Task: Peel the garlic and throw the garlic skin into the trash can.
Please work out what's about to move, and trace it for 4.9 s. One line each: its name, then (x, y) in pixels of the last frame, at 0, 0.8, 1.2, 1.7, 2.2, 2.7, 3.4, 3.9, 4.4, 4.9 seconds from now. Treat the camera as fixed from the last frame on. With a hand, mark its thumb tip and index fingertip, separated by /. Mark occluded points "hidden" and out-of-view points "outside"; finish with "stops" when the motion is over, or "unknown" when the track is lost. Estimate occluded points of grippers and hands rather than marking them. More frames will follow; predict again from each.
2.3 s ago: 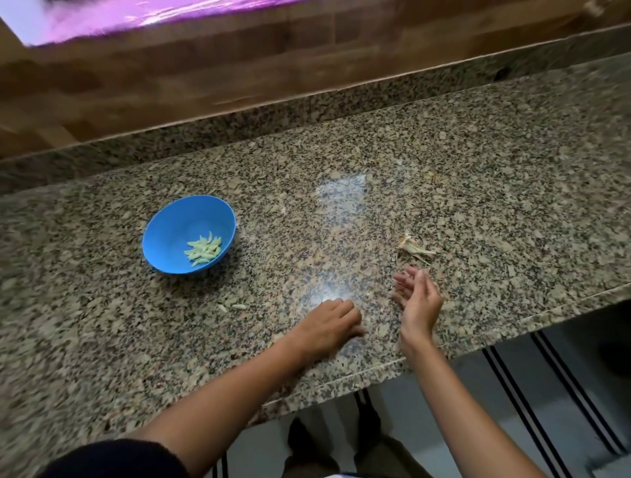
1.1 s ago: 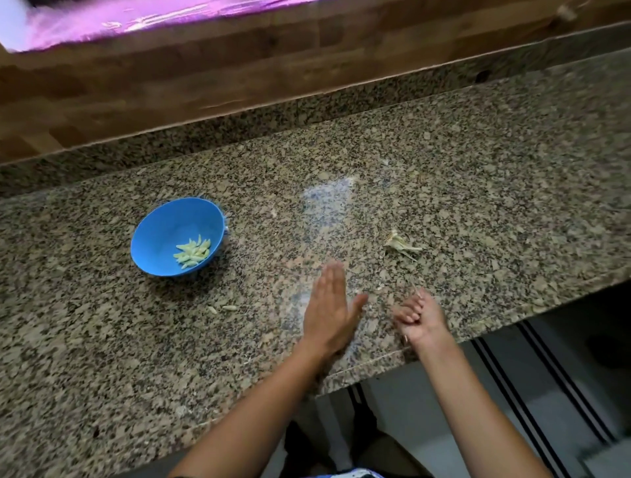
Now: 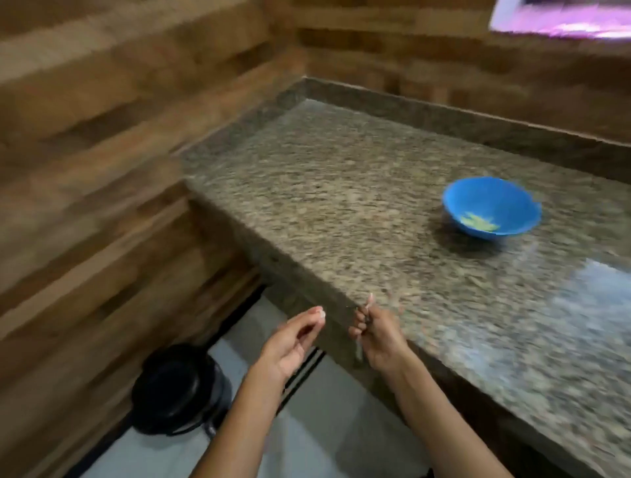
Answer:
garlic bulb with dry stalk: outside outside outside outside outside outside outside outside (546, 298) (543, 299)
handful of garlic skins: (363, 325) (110, 396) (151, 396) (161, 382) hidden hidden hidden hidden hidden hidden
left hand: (319, 318)/(323, 311) (32, 425)/(35, 420) (123, 423)/(130, 418) unknown
right hand: (367, 298)/(366, 311) (112, 395)/(100, 397) (153, 390)/(144, 391) (154, 381)/(155, 383) (128, 368)/(118, 374) (331, 325)/(332, 324) outside outside (555, 301)/(560, 294) (541, 299)/(549, 298)

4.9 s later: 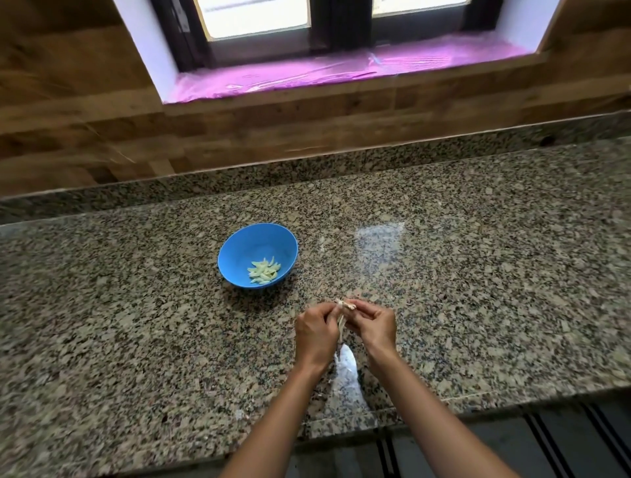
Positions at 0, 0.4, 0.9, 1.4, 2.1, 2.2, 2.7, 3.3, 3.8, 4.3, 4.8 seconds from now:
garlic bulb with dry stalk: (342, 309) (347, 311) (390, 305) (411, 308) stops
garlic clove: hidden hidden (330, 321) (336, 321) (345, 320) (344, 320) (342, 312) (347, 321) (351, 317) (348, 324) (348, 328)
left hand: (335, 307)/(342, 306) (349, 315)/(346, 309) (328, 322)/(331, 315) (326, 316)/(331, 319) (344, 316)/(345, 309) (338, 315)/(341, 315) (338, 310)/(341, 323) (341, 317)/(341, 321) (350, 316)/(350, 318) (338, 322)/(339, 313) (343, 327)/(348, 337)
right hand: (341, 310)/(346, 302) (346, 312)/(348, 304) (399, 300)/(388, 294) (369, 315)/(359, 288) (344, 324)/(336, 326) (346, 324)/(340, 328) (342, 311)/(340, 321) (348, 320)/(346, 332) (353, 319)/(351, 330) (349, 328)/(342, 330) (356, 324)/(351, 332)

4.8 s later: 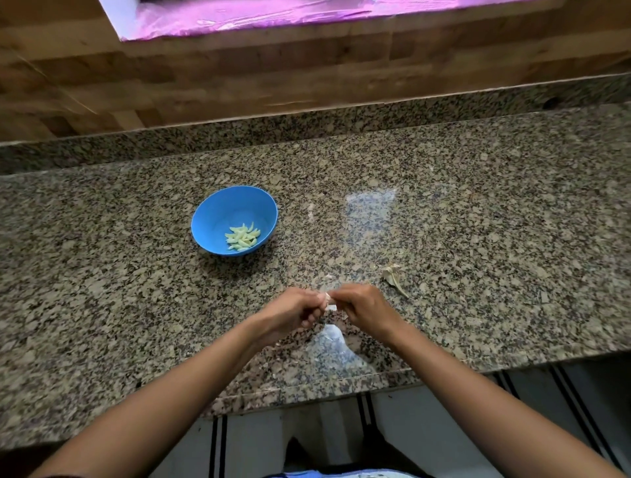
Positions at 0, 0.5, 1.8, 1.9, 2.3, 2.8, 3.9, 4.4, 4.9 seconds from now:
garlic clove: (327, 298) (324, 291) (329, 296) (328, 294) (318, 298) (324, 303) hidden (253, 298) (253, 298)
handful of garlic skins: hidden hidden hidden hidden (339, 297) (344, 304) (333, 304) (371, 324) (356, 317)
left hand: (322, 296)/(326, 307) (316, 291)/(321, 304) (323, 297)/(325, 287) (322, 298)/(323, 284) (316, 307)/(316, 291) (322, 308)/(322, 297) (256, 294)/(253, 282) (357, 334)/(372, 307) (343, 308)/(346, 302)
right hand: (336, 294)/(331, 302) (333, 293)/(328, 299) (330, 294)/(323, 302) (333, 294)/(322, 299) (344, 297)/(338, 309) (350, 305)/(351, 298) (357, 292)/(349, 297) (392, 304)/(382, 306) (359, 306)/(349, 307)

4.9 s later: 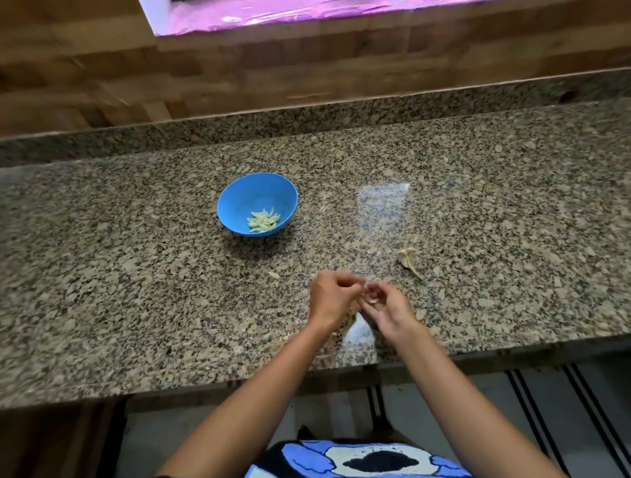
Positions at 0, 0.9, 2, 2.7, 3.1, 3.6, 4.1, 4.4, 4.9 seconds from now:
handful of garlic skins: (372, 295) (420, 309) (274, 335) outside outside outside outside hidden hidden
left hand: (359, 286)/(363, 280) (359, 314)/(345, 275) (212, 347)/(212, 341) outside outside outside outside outside outside
right hand: (375, 284)/(365, 284) (413, 290)/(420, 288) (264, 319)/(270, 321) outside outside outside outside outside outside

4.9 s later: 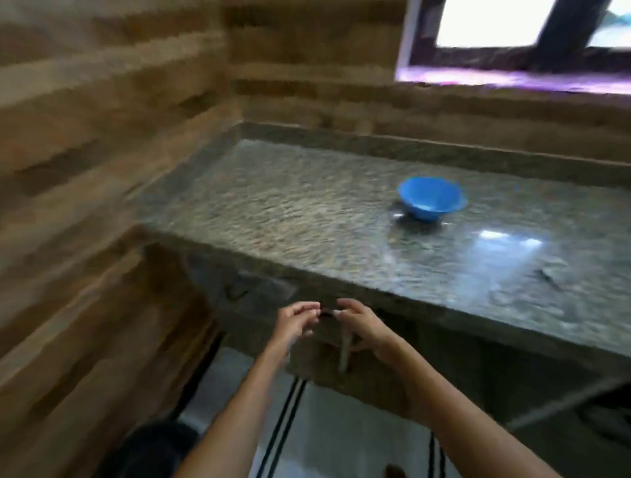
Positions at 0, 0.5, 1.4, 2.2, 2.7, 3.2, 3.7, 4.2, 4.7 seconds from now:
garlic bulb with dry stalk: (548, 271) (535, 260) (513, 241) (502, 250) (537, 259) (577, 268) stops
garlic clove: hidden hidden hidden hidden (486, 254) (482, 251) (487, 250) (499, 226) (502, 227)
left hand: (315, 315)/(322, 310) (432, 252)/(443, 242) (507, 239)/(509, 238) (488, 244)/(494, 249) (487, 256)/(484, 257) (484, 253)/(479, 254) (485, 248)/(485, 250) (497, 222)/(497, 224) (503, 221)/(496, 230)
right hand: (334, 314)/(333, 303) (540, 265)/(542, 248) (502, 240)/(500, 232) (498, 248)/(496, 240) (544, 269)/(537, 250) (483, 265)/(492, 261) (493, 252)/(485, 244) (500, 225)/(491, 232) (505, 230)/(497, 235)

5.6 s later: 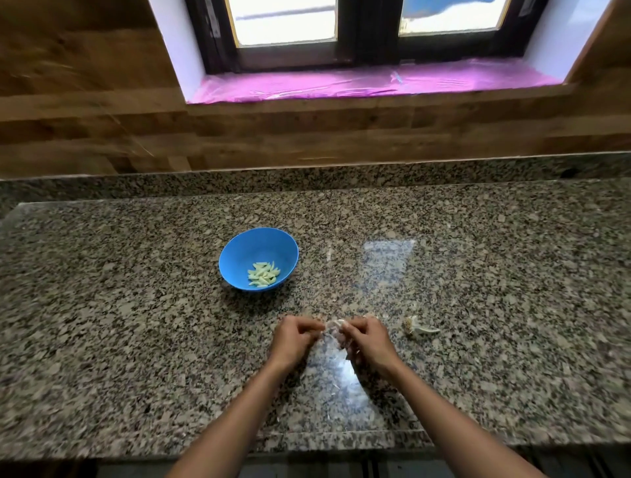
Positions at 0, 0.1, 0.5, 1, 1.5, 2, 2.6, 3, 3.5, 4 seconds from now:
garlic clove: (338, 323) (337, 326) (339, 331) (336, 328) (331, 328) (330, 322) (334, 318) (335, 328) (329, 325) (333, 335)
left hand: (318, 334)/(326, 326) (325, 330)/(331, 318) (336, 334)/(333, 320) (332, 326)/(332, 322) (325, 329)/(328, 328) (321, 321)/(324, 331) (321, 319)/(326, 320) (334, 333)/(332, 325) (328, 327)/(330, 315) (329, 333)/(334, 328)
right hand: (340, 322)/(337, 339) (341, 326)/(340, 341) (348, 328)/(344, 343) (336, 330)/(332, 332) (336, 332)/(329, 322) (333, 320)/(334, 336) (336, 319)/(333, 332) (333, 329)/(332, 333) (342, 314)/(342, 331) (335, 335)/(332, 334)

